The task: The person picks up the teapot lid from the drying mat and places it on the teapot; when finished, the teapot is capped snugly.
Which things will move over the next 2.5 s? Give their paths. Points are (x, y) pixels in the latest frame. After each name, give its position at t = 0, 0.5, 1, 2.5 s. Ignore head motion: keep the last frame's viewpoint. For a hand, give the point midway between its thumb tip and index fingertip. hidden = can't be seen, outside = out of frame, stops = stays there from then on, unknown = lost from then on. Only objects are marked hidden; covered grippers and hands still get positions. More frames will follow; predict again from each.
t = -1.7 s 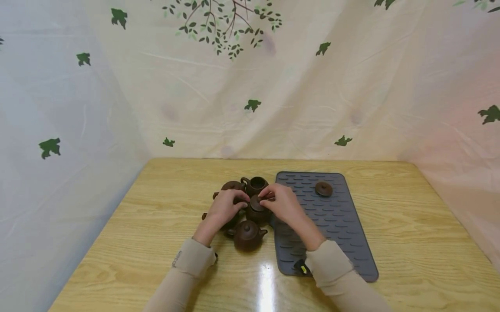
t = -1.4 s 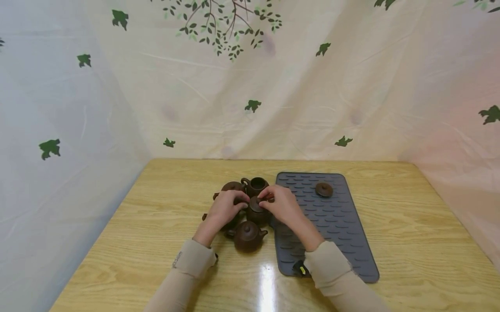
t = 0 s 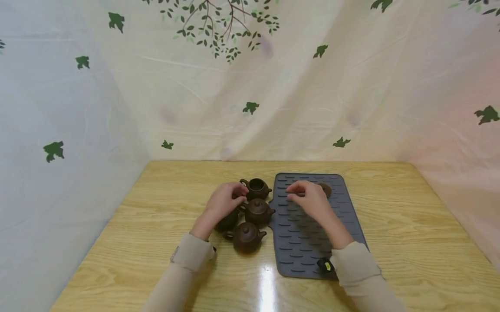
round brown clay teapot lid: (324, 190) (323, 189) (322, 189) (287, 182)
left hand: (248, 195) (251, 189) (252, 183) (254, 184)
right hand: (288, 194) (310, 188) (324, 186) (290, 180)

